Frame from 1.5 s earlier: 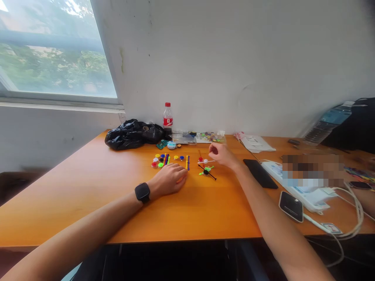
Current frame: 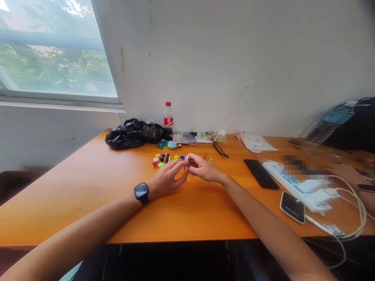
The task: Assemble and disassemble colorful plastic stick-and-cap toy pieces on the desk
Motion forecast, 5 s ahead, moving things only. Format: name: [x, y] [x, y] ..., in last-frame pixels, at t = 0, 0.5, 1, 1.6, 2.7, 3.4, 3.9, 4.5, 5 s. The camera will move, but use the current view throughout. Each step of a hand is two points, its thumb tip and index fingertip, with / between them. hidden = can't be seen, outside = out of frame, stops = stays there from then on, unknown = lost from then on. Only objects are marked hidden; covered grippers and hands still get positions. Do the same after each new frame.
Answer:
white plastic stick: [187, 169] [190, 156] [189, 156] [187, 160] stops
white plastic cap: [187, 166] [180, 164] hidden hidden [175, 162] hidden hidden hidden hidden
black plastic stick: hidden hidden hidden [210, 175] [192, 175] [190, 156] [188, 158] [188, 166] [186, 166]
black plastic cap: hidden hidden hidden [207, 171] [191, 170] [183, 167] [182, 164] [181, 162] [180, 161]
left hand: [187, 172]/[191, 163] [180, 170]/[180, 170] [181, 172]/[179, 178] [184, 175]/[186, 176] [189, 176]/[192, 174] [184, 170]/[183, 171] [186, 175]/[187, 174] [182, 173]/[183, 171] [182, 173]/[182, 171]
right hand: [187, 168]/[189, 164] [188, 161]/[187, 156] [188, 160]/[186, 160] [204, 170]/[208, 169] [191, 174]/[190, 169] [190, 160]/[190, 160] [189, 161]/[187, 164] [185, 168]/[184, 168] [183, 166]/[182, 168]

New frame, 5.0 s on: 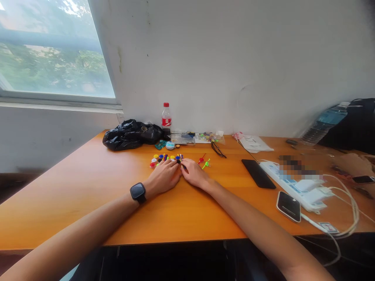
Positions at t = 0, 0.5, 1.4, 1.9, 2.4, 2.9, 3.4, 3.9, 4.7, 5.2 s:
red plastic stick: [203, 157] [198, 159] [184, 164] [183, 161] [191, 155] [185, 157] stops
red plastic cap: [201, 160] [195, 162] [184, 167] [183, 161] [174, 169] [172, 166] [173, 167] hidden hidden hidden
green plastic stick: [206, 164] [206, 164] [206, 164] [206, 164] [206, 164] [206, 164] [202, 165] [181, 161] [181, 165] [184, 166]
green plastic cap: [207, 164] [207, 164] [207, 164] [207, 164] [207, 164] [207, 164] [206, 164] [180, 162] [181, 161] [183, 162]
left hand: [180, 173]/[180, 171] [181, 174]/[183, 168] [183, 170]/[189, 157] [181, 169]/[182, 170] [177, 171]/[174, 172] [174, 167]/[172, 171] [176, 168]/[177, 169] [181, 169]/[185, 161] [179, 172]/[181, 171] [184, 176]/[182, 173]
right hand: [181, 167]/[180, 169] [196, 158]/[190, 158] [183, 161]/[184, 160] [180, 165]/[181, 165] [191, 156]/[188, 154] [183, 161]/[179, 156] [208, 166]/[203, 165] unknown

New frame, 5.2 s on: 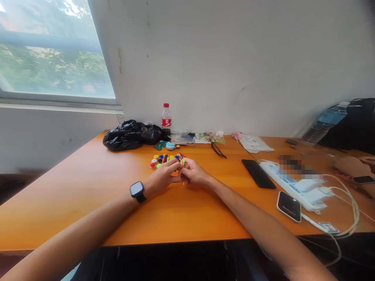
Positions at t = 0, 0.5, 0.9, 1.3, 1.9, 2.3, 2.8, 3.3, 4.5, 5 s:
green plastic stick: [183, 165] [184, 163] [194, 151] [189, 157] [183, 159] hidden hidden hidden hidden hidden
green plastic cap: [183, 162] [184, 161] [181, 169] [178, 168] [177, 166] [176, 165] [178, 166] hidden [177, 165] [177, 165]
left hand: [184, 177]/[182, 173] [182, 174]/[182, 170] [181, 170]/[183, 169] [178, 170]/[180, 172] [178, 172]/[182, 171] [175, 166]/[179, 160] [177, 170]/[183, 166] [177, 171]/[184, 164] [172, 167]/[170, 150] [173, 168]/[172, 154]
right hand: [178, 171]/[181, 167] [180, 171]/[181, 166] [190, 154]/[187, 153] [192, 158]/[188, 154] [182, 166]/[180, 165] [180, 170]/[177, 159] [181, 171]/[176, 162] [181, 170]/[177, 167] [177, 172]/[182, 157] [176, 173]/[181, 157]

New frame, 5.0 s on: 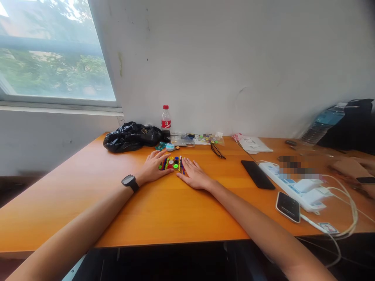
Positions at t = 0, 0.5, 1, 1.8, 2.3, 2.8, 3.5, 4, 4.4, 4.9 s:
clear plastic bag: [203, 139] [203, 139] [204, 139] [205, 138] [203, 157] [200, 155] [199, 190] [203, 192] [203, 191] [199, 180]
blue stick-and-cap toy: hidden hidden hidden hidden hidden [197, 155] [198, 186] [200, 189] [202, 188] [199, 182]
green stick-and-cap toy: hidden hidden hidden hidden [199, 163] [197, 164] [196, 199] [196, 201] [197, 200] [188, 172]
black stick-and-cap toy: hidden hidden hidden hidden hidden hidden [189, 186] [191, 189] [191, 189] [197, 172]
left hand: [173, 170]/[172, 155] [181, 180]/[187, 168] [183, 182]/[188, 174] unknown
right hand: [176, 174]/[181, 159] [204, 145]/[204, 143] unknown

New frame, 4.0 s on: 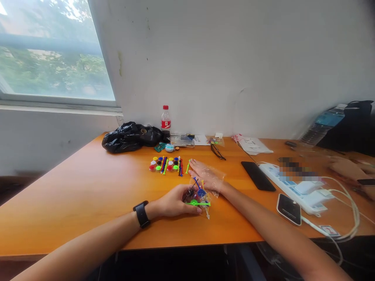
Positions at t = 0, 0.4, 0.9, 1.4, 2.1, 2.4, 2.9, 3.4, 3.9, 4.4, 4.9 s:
clear plastic bag: [203, 194] [203, 194] [199, 182] [200, 173] [196, 163] [208, 164] [202, 134] [199, 141] stops
yellow plastic stick: hidden hidden hidden hidden hidden hidden [205, 190] [201, 184] [216, 173] [207, 172] [195, 171]
yellow plastic cap: hidden hidden hidden hidden hidden hidden [202, 185] [201, 183] [199, 178] [197, 173] [195, 168]
blue stick-and-cap toy: [201, 192] [202, 191] [200, 185] [202, 178] [206, 173] [212, 180] [229, 188] stops
green stick-and-cap toy: [196, 203] [197, 202] [188, 173] [195, 162] [191, 154] [210, 167] [224, 171] stops
red stick-and-cap toy: [196, 197] hidden hidden hidden [202, 169] [209, 173] [225, 182] stops
white stick-and-cap toy: [207, 212] [207, 211] hidden hidden hidden [203, 172] [219, 170] stops
black stick-and-cap toy: [191, 192] [192, 192] [197, 174] [203, 172] [208, 170] [218, 178] [235, 182] stops
left hand: [206, 214]/[205, 202] [207, 211]/[205, 198] [193, 179]/[191, 175] [193, 163]/[189, 166] [190, 155]/[184, 160] [206, 153]/[204, 156] [189, 124]/[193, 121] [188, 144]/[187, 133] [195, 177]/[198, 175] [193, 179]/[200, 165] [193, 177]/[195, 172]
right hand: [189, 173]/[186, 162] [187, 171]/[183, 161] [209, 181]/[200, 174] [209, 178]/[207, 180] [210, 169]/[207, 166] [220, 180]/[210, 173] [209, 169]/[204, 165] [194, 194]/[191, 181] [213, 178]/[210, 175] [196, 170]/[194, 167] [196, 176]/[190, 170]

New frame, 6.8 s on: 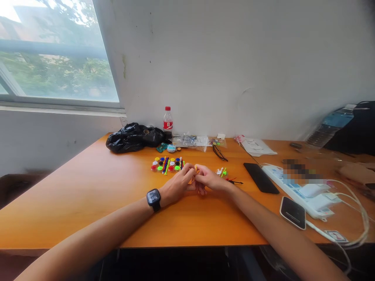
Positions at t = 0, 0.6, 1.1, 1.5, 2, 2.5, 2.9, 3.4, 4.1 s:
yellow plastic stick: [196, 171] [200, 166] [197, 168] [202, 164] [203, 165] [203, 165] [203, 165] [203, 165] hidden
yellow plastic cap: [195, 169] hidden hidden hidden [191, 160] stops
blue stick-and-cap toy: [228, 188] [228, 188] [228, 188] [228, 188] [228, 188] [227, 187] [228, 188] [222, 174] [204, 167]
red stick-and-cap toy: [223, 181] [223, 181] [223, 181] [223, 181] [223, 181] [223, 181] [218, 180] [214, 179] [214, 182]
left hand: [202, 191]/[197, 182] [199, 185]/[199, 185] [198, 189]/[196, 188] [203, 180]/[195, 170] [201, 176]/[197, 171] [211, 190]/[207, 193] [210, 190]/[206, 193] [211, 185]/[214, 180] [204, 171]/[208, 168]
right hand: [190, 179]/[193, 176] [201, 173]/[199, 161] [201, 175]/[201, 177] [203, 172]/[200, 173] [224, 170]/[218, 170] [231, 187]/[224, 185] [227, 189]/[224, 187] [225, 176]/[223, 174] [206, 169]/[204, 167]

